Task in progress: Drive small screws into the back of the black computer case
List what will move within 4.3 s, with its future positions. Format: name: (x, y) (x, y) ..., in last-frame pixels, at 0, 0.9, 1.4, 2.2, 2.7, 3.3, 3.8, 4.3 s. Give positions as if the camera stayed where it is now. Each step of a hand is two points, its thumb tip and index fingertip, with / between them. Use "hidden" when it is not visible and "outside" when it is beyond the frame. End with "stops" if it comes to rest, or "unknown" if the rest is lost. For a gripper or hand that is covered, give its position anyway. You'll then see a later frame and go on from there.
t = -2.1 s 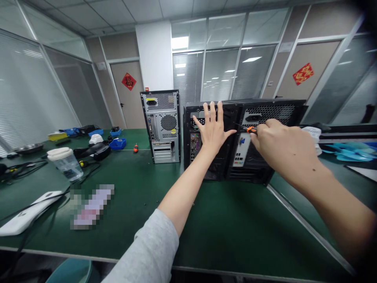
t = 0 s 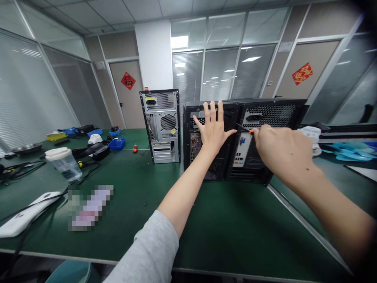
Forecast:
right hand: (257, 133)/(264, 140) (267, 136)/(265, 135) (261, 136)/(265, 136) (253, 136)/(264, 139) (255, 137)/(264, 141) (253, 136)/(262, 145) (255, 135)/(263, 146) (262, 141)/(266, 134)

